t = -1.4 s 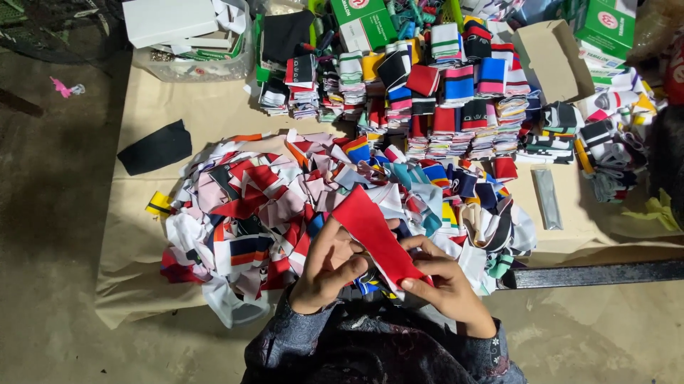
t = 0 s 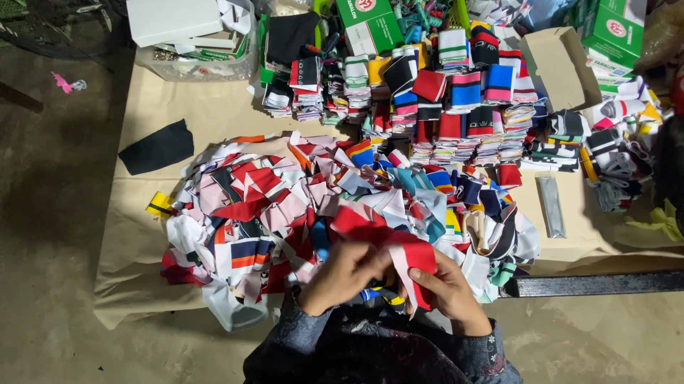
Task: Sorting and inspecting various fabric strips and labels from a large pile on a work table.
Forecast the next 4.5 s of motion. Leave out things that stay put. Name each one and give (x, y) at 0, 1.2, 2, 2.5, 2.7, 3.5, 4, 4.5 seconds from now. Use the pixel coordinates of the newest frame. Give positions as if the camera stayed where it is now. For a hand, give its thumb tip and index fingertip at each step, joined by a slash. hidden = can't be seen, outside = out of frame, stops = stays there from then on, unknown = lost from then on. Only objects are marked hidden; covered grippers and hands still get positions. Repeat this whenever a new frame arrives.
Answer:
red and pale pink fabric strips: (406, 259) (380, 245) (387, 248) (377, 242) (377, 242) (376, 241) (371, 238) (369, 239)
left hand: (383, 259)/(375, 277) (372, 240)/(370, 254) (382, 253)/(382, 254) (362, 240)/(363, 232) (362, 239)/(363, 228) (362, 236)/(363, 232) (348, 233)/(349, 225) (342, 226)/(343, 219)
right hand: (412, 274)/(400, 258) (398, 278)/(389, 240) (402, 282)/(396, 239) (405, 281)/(392, 249) (405, 278)/(388, 261) (404, 277)/(390, 261) (404, 277)/(392, 270) (402, 286)/(393, 285)

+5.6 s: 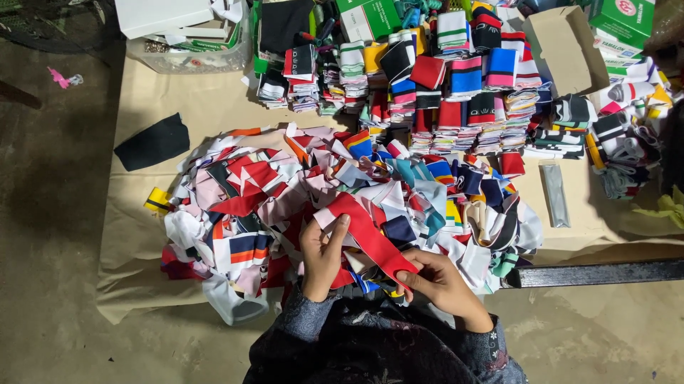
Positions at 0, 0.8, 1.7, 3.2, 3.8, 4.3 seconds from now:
red and pale pink fabric strips: (367, 234) (384, 228) (382, 247) (388, 234) stops
left hand: (345, 222)/(346, 212) (357, 228)/(365, 223) (370, 229)/(370, 256) (395, 242)/(392, 251) (396, 242)/(394, 247) (393, 238)/(395, 243)
right hand: (398, 277)/(389, 272) (426, 257)/(413, 236) (389, 278)/(389, 228) (395, 250)/(389, 231) (395, 251)/(389, 234) (393, 257)/(389, 233)

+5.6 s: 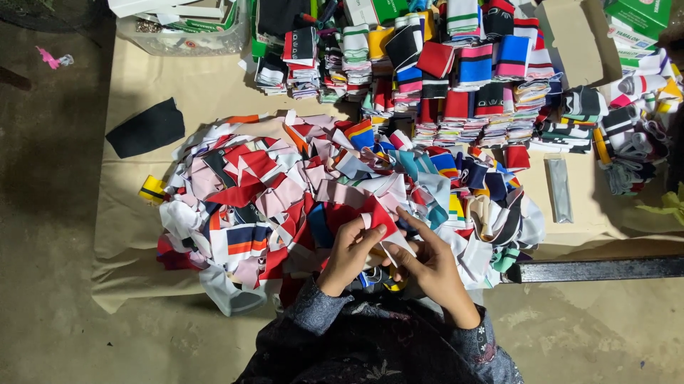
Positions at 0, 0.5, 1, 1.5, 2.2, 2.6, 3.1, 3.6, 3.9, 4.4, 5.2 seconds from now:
red and pale pink fabric strips: (384, 225) (389, 227) (376, 232) (369, 233) (375, 219) (381, 220) (384, 215) (393, 215) (390, 230) (379, 248) (415, 252)
left hand: (389, 224)/(393, 228) (412, 230)/(408, 229) (362, 218)/(369, 194) (355, 223)/(351, 208) (368, 257)/(364, 272) (395, 276)/(370, 283) (406, 285)/(400, 287) (393, 262)/(400, 262) (383, 259)/(402, 230) (365, 221)/(372, 208) (345, 256)/(344, 246)
right hand: (391, 251)/(397, 210) (390, 246)/(388, 242) (392, 257)/(400, 275) (429, 249)/(428, 268) (418, 253)/(418, 268) (402, 265)/(397, 274) (405, 246)/(406, 250) (419, 246)/(419, 267) (410, 278)/(412, 288) (410, 312)/(409, 313) (485, 267)/(480, 272)

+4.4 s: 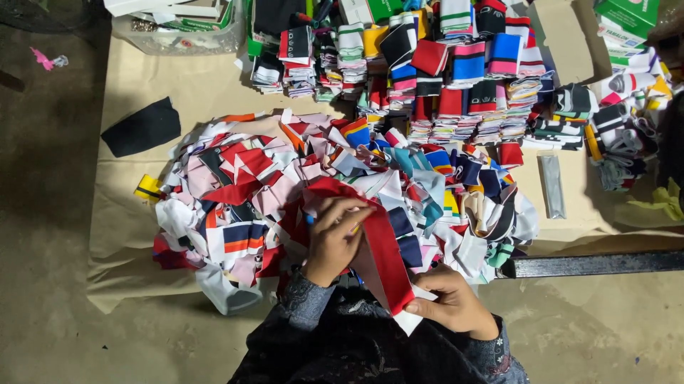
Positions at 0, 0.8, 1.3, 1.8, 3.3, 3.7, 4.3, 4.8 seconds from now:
red and pale pink fabric strips: (376, 245) (412, 248) (408, 245) (384, 237) (383, 222) (379, 223) (386, 250) (374, 256)
left hand: (362, 218)/(370, 206) (343, 253)/(342, 243) (341, 237)/(355, 236) (328, 237)/(336, 224) (308, 208)/(303, 205) (309, 216)/(308, 206) (410, 259)/(414, 236) (387, 247)/(390, 247)
right hand: (408, 307)/(407, 309) (481, 262)/(477, 268) (467, 255)/(462, 260) (456, 233)/(450, 238) (474, 234)/(464, 245) (458, 222)/(448, 231) (407, 249)/(404, 260) (491, 241)/(504, 229)

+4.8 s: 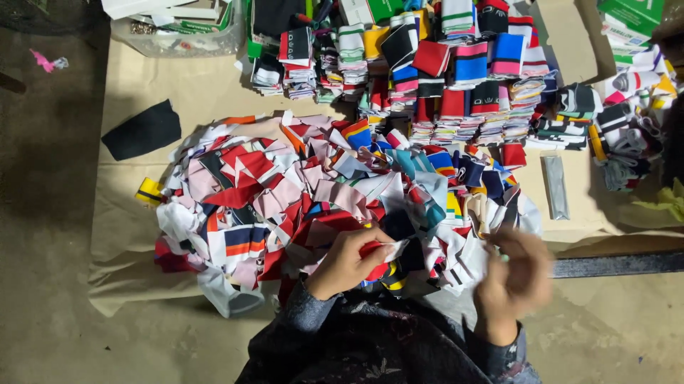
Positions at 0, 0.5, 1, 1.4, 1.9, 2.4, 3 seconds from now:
red and pale pink fabric strips: (376, 257) (362, 249) (369, 248) (385, 258) (382, 257) (393, 251) (393, 248)
left hand: (390, 249)/(393, 248) (372, 237)/(379, 232) (372, 235)/(376, 225) (400, 243)/(409, 241) (394, 235)/(400, 235) (405, 242)/(415, 229) (402, 251)/(402, 236)
right hand: (495, 243)/(509, 232) (441, 274)/(433, 258) (437, 271)/(426, 243) (454, 218)/(439, 245) (462, 237)/(470, 217) (413, 247)/(414, 252) (410, 233)/(406, 243)

